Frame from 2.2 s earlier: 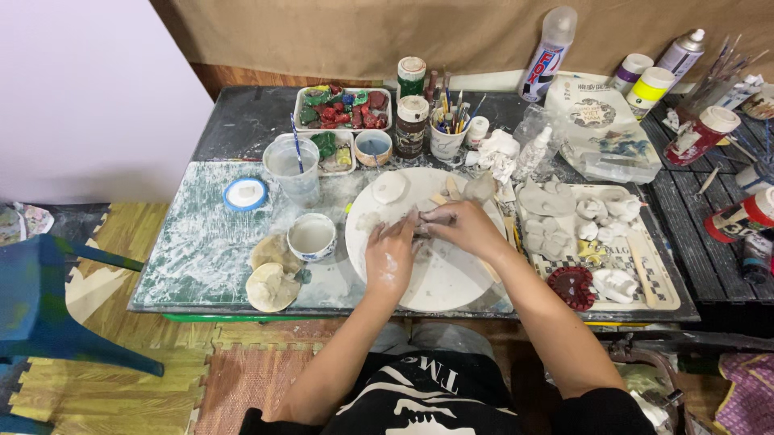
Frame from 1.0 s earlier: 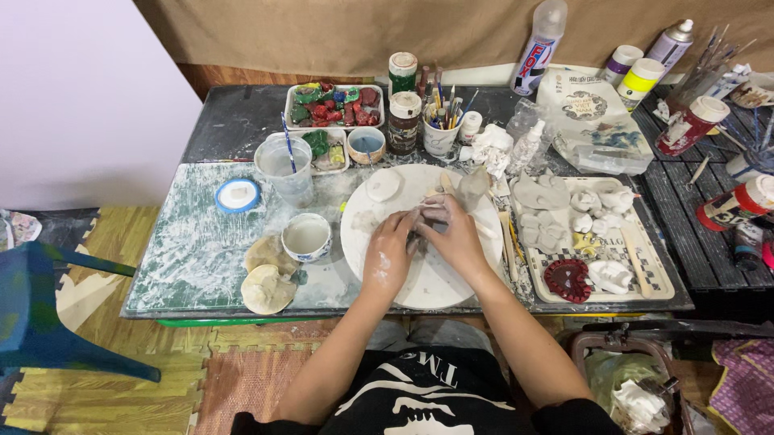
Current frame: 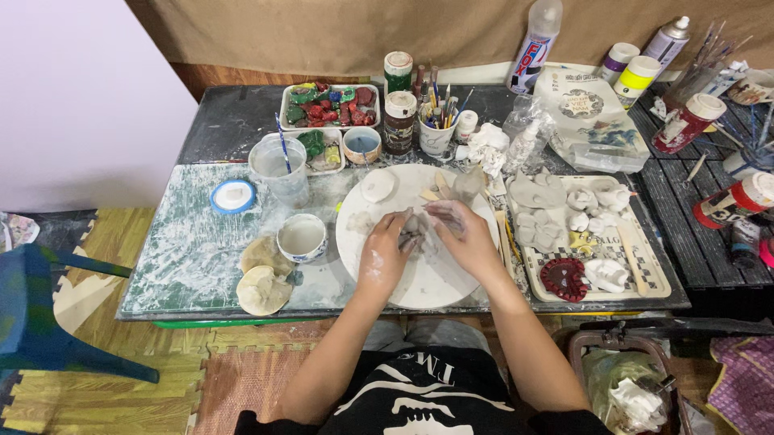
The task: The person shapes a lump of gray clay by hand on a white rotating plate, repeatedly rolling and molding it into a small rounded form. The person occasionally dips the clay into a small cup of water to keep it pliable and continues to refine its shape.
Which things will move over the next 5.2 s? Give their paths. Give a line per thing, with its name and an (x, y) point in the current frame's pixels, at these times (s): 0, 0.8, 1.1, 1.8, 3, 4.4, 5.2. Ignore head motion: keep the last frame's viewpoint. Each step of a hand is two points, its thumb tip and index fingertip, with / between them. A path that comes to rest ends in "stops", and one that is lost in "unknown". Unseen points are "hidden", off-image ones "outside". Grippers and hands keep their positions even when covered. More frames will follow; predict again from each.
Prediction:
left hand: (414, 242)/(410, 211) (410, 247)/(399, 211) (409, 245)/(399, 212) (412, 231)/(404, 211) (412, 239)/(408, 212) (401, 248)/(404, 212) (399, 243)/(407, 210)
right hand: (436, 225)/(432, 207) (429, 249)/(425, 210) (427, 246)/(426, 206) (431, 247)/(429, 206) (427, 238)/(422, 199) (418, 252)/(420, 207) (423, 242)/(413, 208)

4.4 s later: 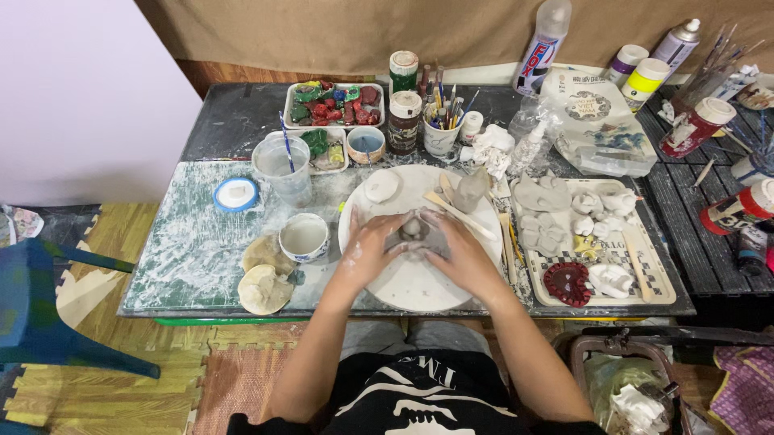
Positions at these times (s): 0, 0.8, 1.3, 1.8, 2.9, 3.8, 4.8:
left hand: (405, 250)/(409, 214) (403, 245)/(412, 212) (405, 251)/(413, 217) (408, 250)/(416, 217) (406, 241)/(407, 213) (409, 240)/(409, 218) (405, 232)/(408, 207)
right hand: (423, 255)/(426, 210) (428, 245)/(419, 210) (433, 249)/(424, 219) (435, 249)/(427, 217) (433, 240)/(421, 216) (432, 236)/(424, 220) (435, 242)/(425, 223)

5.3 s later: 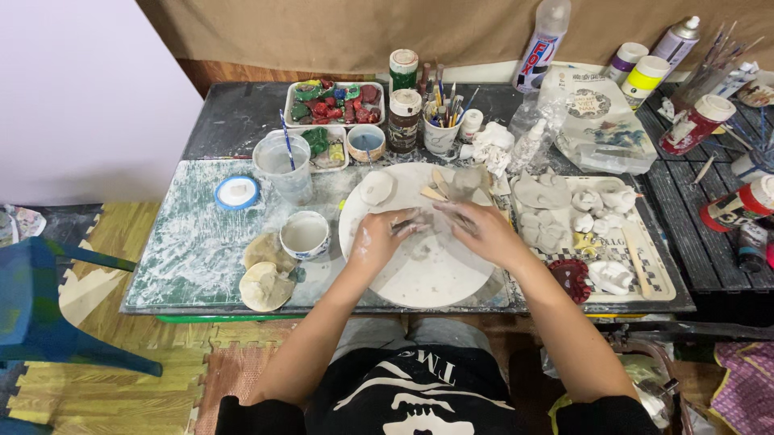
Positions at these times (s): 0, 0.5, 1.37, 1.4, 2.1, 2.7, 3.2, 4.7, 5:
left hand: (417, 228)/(416, 212) (418, 226)/(416, 211) (425, 228)/(417, 207) (425, 228)/(417, 207) (423, 229)/(417, 208) (426, 232)/(417, 209) (425, 233)/(415, 210) (412, 244)/(418, 208) (412, 241)/(419, 211)
right hand: (451, 226)/(437, 204) (438, 251)/(432, 232) (436, 258)/(431, 233) (436, 258)/(431, 233) (437, 258)/(431, 234) (437, 258)/(433, 238) (437, 258)/(432, 235) (438, 257)/(430, 231) (437, 258)/(430, 239)

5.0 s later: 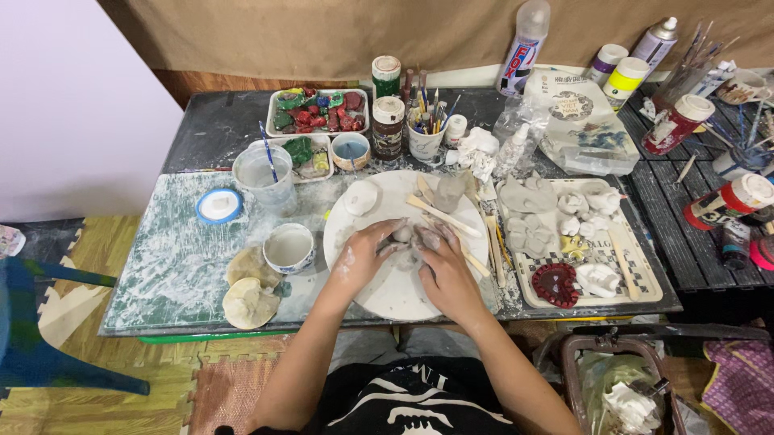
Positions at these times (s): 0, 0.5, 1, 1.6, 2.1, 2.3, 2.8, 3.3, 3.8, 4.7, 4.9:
left hand: (397, 252)/(403, 221) (395, 250)/(404, 221) (378, 236)/(377, 212) (382, 250)/(382, 213) (394, 256)/(392, 210) (396, 254)/(394, 213) (403, 250)/(402, 212) (400, 246)/(402, 211) (402, 245)/(403, 206) (399, 241)/(405, 216) (401, 246)/(405, 218)
right hand: (423, 268)/(415, 249) (422, 265)/(417, 232) (407, 248)/(398, 223) (411, 243)/(400, 223) (412, 247)/(398, 222) (414, 246)/(400, 224) (420, 246)/(411, 221) (423, 248)/(412, 220) (422, 250)/(414, 216) stops

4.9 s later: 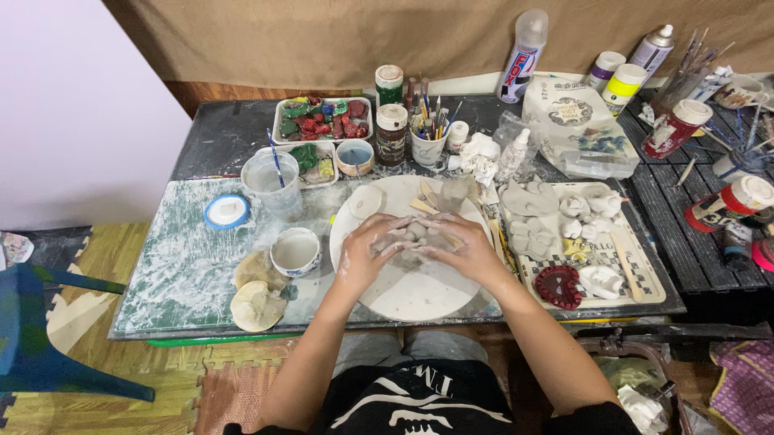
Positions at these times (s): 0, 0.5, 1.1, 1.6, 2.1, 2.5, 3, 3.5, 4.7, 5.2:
small gray clay figure: (416, 234) (415, 248) (417, 245) (410, 243) (407, 240) (400, 235) (404, 240) stops
left hand: (404, 248)/(407, 220) (407, 266)/(413, 221) (408, 247)/(422, 237) (388, 231)/(406, 241) (391, 232)/(407, 230) (375, 231)/(395, 214) (382, 242)/(385, 217) (392, 264)/(396, 230) (398, 268)/(397, 236) (398, 273)/(395, 233)
right hand: (427, 253)/(421, 219) (429, 268)/(420, 235) (425, 259)/(425, 227) (416, 260)/(410, 228) (420, 252)/(408, 237) (406, 244)/(403, 222) (413, 248)/(408, 231) (417, 257)/(407, 235) stops

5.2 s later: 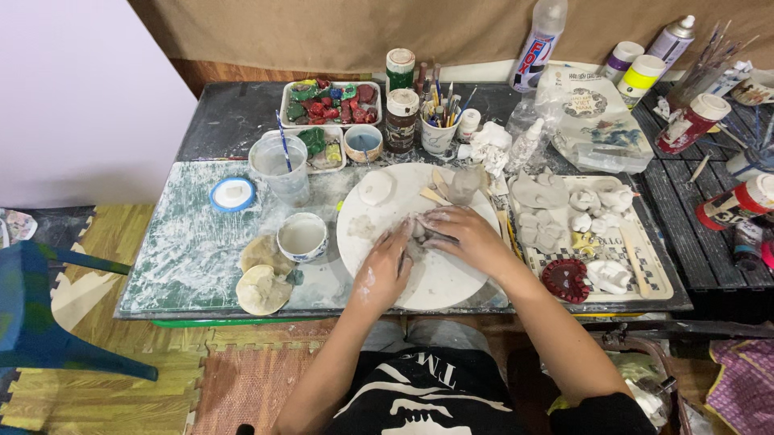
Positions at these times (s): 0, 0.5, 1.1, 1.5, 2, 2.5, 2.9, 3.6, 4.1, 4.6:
left hand: (408, 261)/(407, 221) (411, 261)/(411, 236) (407, 259)/(406, 217) (410, 257)/(410, 215) (403, 253)/(405, 213) (403, 254)/(409, 219) (405, 243)/(414, 215) stops
right hand: (429, 248)/(425, 224) (428, 245)/(425, 226) (429, 246)/(421, 215) (431, 244)/(423, 218) (441, 246)/(422, 221) (437, 244)/(431, 206) (425, 236)/(427, 212) (431, 234)/(432, 213) (427, 231)/(432, 220) (426, 233)/(431, 224)

